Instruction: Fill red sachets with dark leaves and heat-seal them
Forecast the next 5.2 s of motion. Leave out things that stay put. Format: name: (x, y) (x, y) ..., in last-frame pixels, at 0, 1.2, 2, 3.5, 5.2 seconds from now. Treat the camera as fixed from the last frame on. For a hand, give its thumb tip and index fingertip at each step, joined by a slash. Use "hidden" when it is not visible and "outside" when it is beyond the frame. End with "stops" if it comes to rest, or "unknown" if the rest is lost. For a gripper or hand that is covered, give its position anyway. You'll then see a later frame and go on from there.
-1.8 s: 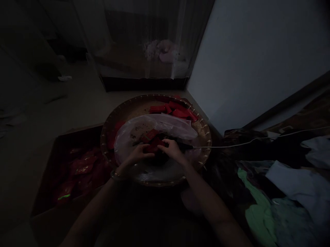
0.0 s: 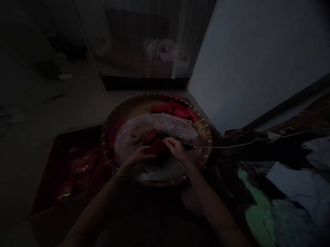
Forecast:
left hand: (156, 158)/(157, 152) (156, 162)/(157, 154) (155, 156)/(155, 150) (155, 155)/(153, 139) (159, 151)/(158, 139)
right hand: (166, 142)/(162, 142) (166, 149)/(161, 146) (166, 143)/(163, 139) (159, 153)/(157, 148) (158, 147)/(151, 153)

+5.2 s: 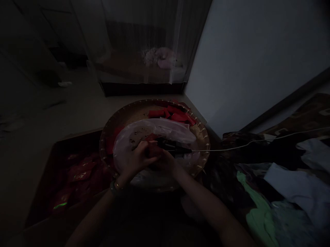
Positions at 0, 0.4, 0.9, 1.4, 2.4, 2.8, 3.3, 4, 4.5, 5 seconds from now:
red foil sachet: (154, 150) (132, 144) (142, 147) (152, 148) (149, 146) (153, 140) (154, 138) (140, 141) (139, 145) (140, 147)
left hand: (158, 156)/(156, 144) (136, 144)/(139, 141) (144, 147)/(146, 149) (155, 151)/(157, 160) (149, 148)/(152, 147) (155, 144)/(159, 143) (154, 141)/(159, 139) (139, 141)/(145, 139) (138, 145)/(142, 143) (140, 146)/(144, 145)
right hand: (156, 151)/(150, 158) (162, 150)/(153, 149) (166, 152)/(160, 151) (159, 150)/(158, 149) (155, 148)/(157, 150) (161, 135)/(158, 137) (159, 134)/(156, 134) (164, 165)/(160, 152) (157, 157)/(152, 150) (152, 165)/(148, 153)

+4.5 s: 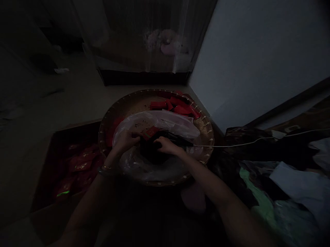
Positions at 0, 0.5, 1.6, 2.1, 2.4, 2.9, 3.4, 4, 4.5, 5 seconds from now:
red foil sachet: (139, 138) (140, 140) (145, 139) (144, 139) (145, 138) (149, 140) (158, 143) (158, 149) stops
left hand: (138, 138)/(142, 136) (140, 140)/(145, 138) (148, 139)/(151, 138) (149, 138)/(150, 139) (147, 139)/(150, 137) (151, 140)/(152, 130) (157, 149)/(157, 146) (160, 155)/(162, 154) (161, 160)/(163, 155) (163, 156)/(161, 150)
right hand: (158, 150)/(153, 144) (153, 158)/(149, 146) (153, 142)/(149, 139) (150, 145)/(145, 137) (152, 138)/(146, 136) (157, 144)/(154, 143) (162, 139)/(163, 141) (164, 141)/(163, 141) (162, 154)/(157, 152) (163, 150)/(161, 150)

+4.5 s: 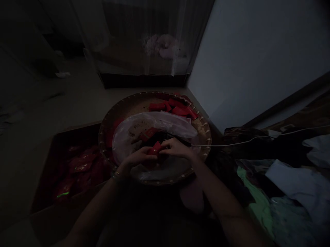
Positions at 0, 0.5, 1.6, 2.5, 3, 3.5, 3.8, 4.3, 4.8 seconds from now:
left hand: (160, 159)/(162, 155) (162, 155)/(160, 150) (163, 154)/(160, 152) (161, 158)/(159, 153) (163, 155)/(161, 150) (166, 157)/(164, 153) (165, 158)/(161, 157) (165, 157)/(162, 156) (164, 152)/(163, 149)
right hand: (160, 153)/(156, 152) (162, 150)/(160, 149) (161, 150)/(160, 151) (171, 143)/(169, 136) (172, 145)/(169, 138) (169, 146)/(167, 141) stops

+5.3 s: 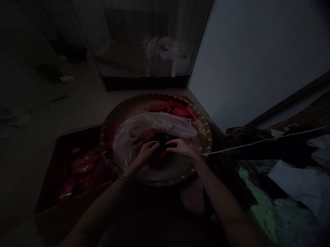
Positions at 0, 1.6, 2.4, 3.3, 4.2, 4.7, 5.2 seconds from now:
red foil sachet: (158, 155) (152, 145) hidden hidden hidden hidden hidden
small stack of red sachets: (148, 134) (148, 134) (146, 136) (154, 143) (154, 143) (154, 146) (157, 148)
left hand: (160, 145)/(161, 143) (156, 151)/(158, 151) (144, 142)/(142, 137) (150, 146)/(150, 144) (146, 142)/(148, 139) (147, 141)/(149, 144) (154, 154)/(153, 139)
right hand: (167, 150)/(164, 145) (171, 132)/(164, 139) (153, 131)/(151, 129) (162, 139)/(160, 134) (157, 145)/(156, 143) (158, 143)/(154, 145) (159, 140)/(154, 147)

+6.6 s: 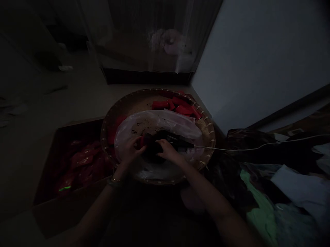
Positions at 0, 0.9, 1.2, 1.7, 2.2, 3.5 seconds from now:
right hand: (157, 155)/(154, 143) (160, 149)/(156, 149) (162, 135)/(160, 133) (160, 142)/(154, 141) (163, 150)/(151, 147) (157, 154)/(153, 153)

